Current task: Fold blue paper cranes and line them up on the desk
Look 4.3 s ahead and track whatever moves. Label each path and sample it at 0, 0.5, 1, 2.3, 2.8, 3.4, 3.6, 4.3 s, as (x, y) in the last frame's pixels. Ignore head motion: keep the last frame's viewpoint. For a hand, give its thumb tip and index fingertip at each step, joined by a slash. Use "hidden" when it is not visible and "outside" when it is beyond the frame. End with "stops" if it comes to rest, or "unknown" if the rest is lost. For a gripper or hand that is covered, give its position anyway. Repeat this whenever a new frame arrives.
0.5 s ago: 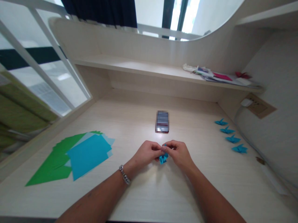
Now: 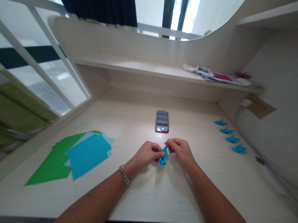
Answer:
partly folded blue origami paper: (164, 157) (163, 153) (165, 144) (166, 143) stops
left hand: (166, 155)/(164, 157) (165, 151)/(165, 152) (164, 144)/(164, 139) (168, 148)/(165, 140) stops
right hand: (168, 140)/(165, 145) (165, 144)/(163, 144) (166, 142)/(166, 142) (166, 141)/(166, 142) (169, 139)/(169, 140) stops

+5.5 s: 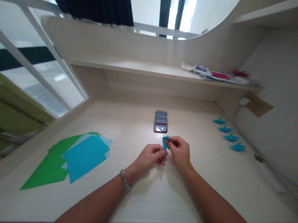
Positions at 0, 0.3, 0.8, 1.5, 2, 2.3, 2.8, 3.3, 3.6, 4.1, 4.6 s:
partly folded blue origami paper: (165, 142) (164, 145) (161, 148) (161, 149) (164, 143) (166, 144) (166, 148) (163, 142) (164, 143) (165, 143) (166, 135)
left hand: (169, 152)/(166, 158) (163, 147)/(162, 143) (160, 146)/(158, 144) (163, 147)/(160, 143) (164, 149)/(163, 152) (165, 150)/(164, 153) (164, 148)/(163, 154) (163, 146)/(162, 152) (163, 145)/(162, 150) (162, 145)/(162, 151) (162, 141)/(163, 148)
right hand: (167, 140)/(167, 140) (164, 143)/(164, 143) (164, 149)/(162, 144) (163, 148)/(165, 145) (165, 144)/(168, 140) (162, 146)/(163, 147) (163, 144)/(163, 146) (163, 143)/(164, 146) (163, 143)/(165, 147) (167, 140)/(167, 142) (171, 138)/(171, 135)

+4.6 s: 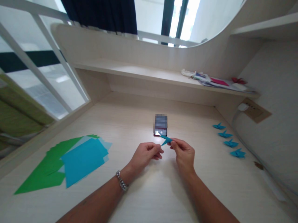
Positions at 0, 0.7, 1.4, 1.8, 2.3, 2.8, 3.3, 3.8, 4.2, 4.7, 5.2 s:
partly folded blue origami paper: (166, 140) (160, 143) (160, 146) (160, 146) (161, 151) (161, 151) (161, 152) (161, 152) (162, 154) (163, 155) (160, 152)
left hand: (162, 146)/(162, 153) (160, 147)/(161, 144) (160, 148)/(160, 146) (160, 147)/(160, 145) (161, 148)/(161, 147) (161, 148)/(161, 148) (162, 149)/(162, 148) (162, 148)/(162, 143) (163, 149)/(162, 143) (163, 151)/(162, 145) (161, 148)/(159, 143)
right hand: (171, 143)/(171, 140) (160, 152)/(161, 147) (161, 152)/(159, 147) (163, 150)/(162, 147) (162, 149)/(161, 148) (162, 149)/(162, 148) (163, 148)/(162, 148) (163, 147)/(163, 144) (163, 147)/(166, 146) (163, 147)/(168, 146) (160, 151)/(161, 152)

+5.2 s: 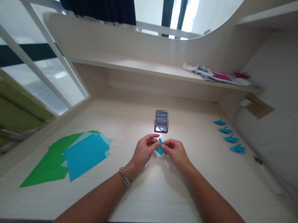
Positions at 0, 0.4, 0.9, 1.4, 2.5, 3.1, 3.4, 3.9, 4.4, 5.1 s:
partly folded blue origami paper: (160, 147) (160, 148) (161, 142) (159, 146) (162, 139) (162, 139) (161, 140) (161, 140) (159, 142) (159, 144)
left hand: (162, 143)/(160, 138) (161, 143)/(161, 144) (162, 143)/(162, 145) (161, 142)/(160, 146) (162, 144)/(159, 139) (161, 143)/(160, 139) (162, 145)/(160, 140) (161, 146)/(160, 143) (158, 146)/(159, 144) (160, 147)/(155, 143)
right hand: (160, 146)/(162, 147) (160, 146)/(161, 149) (159, 147)/(161, 145) (157, 150)/(160, 153) (164, 142)/(165, 137) (164, 142)/(164, 137) (163, 143)/(164, 138) (161, 145)/(161, 144) (162, 145)/(160, 143) (160, 146)/(162, 144)

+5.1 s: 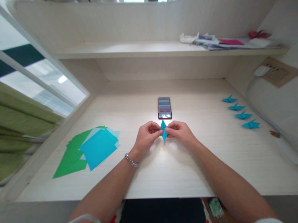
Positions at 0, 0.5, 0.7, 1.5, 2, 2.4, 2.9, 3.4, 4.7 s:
left hand: (164, 133)/(160, 129) (165, 133)/(161, 126) (164, 130)/(165, 128) (161, 126)/(159, 126) (162, 127)/(162, 126) (164, 128)/(162, 127) (163, 128)/(160, 124) (163, 128)/(159, 123) (163, 129)/(161, 126)
right hand: (165, 132)/(167, 130) (164, 133)/(168, 130) (164, 134)/(167, 130) (161, 135)/(165, 128) (161, 130)/(164, 133) (162, 129)/(164, 133) (163, 127)/(164, 133) (161, 131)/(164, 136) (165, 128)/(166, 123)

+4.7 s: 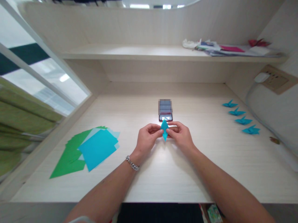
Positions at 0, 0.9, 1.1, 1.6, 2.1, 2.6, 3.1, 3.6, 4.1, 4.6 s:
left hand: (164, 131)/(162, 129) (164, 133)/(160, 130) (165, 133)/(159, 128) (166, 132)/(165, 129) (167, 134)/(166, 130) (165, 131)/(161, 126) (159, 126)/(159, 124) (165, 131)/(162, 127) (164, 131)/(163, 126) (166, 133)/(165, 131)
right hand: (166, 130)/(167, 125) (165, 134)/(170, 129) (166, 132)/(170, 127) (165, 132)/(169, 125) (165, 137)/(167, 128) (165, 133)/(167, 127) (168, 130)/(169, 128) (168, 131)/(168, 128) (167, 131)/(166, 127) (166, 133)/(165, 131)

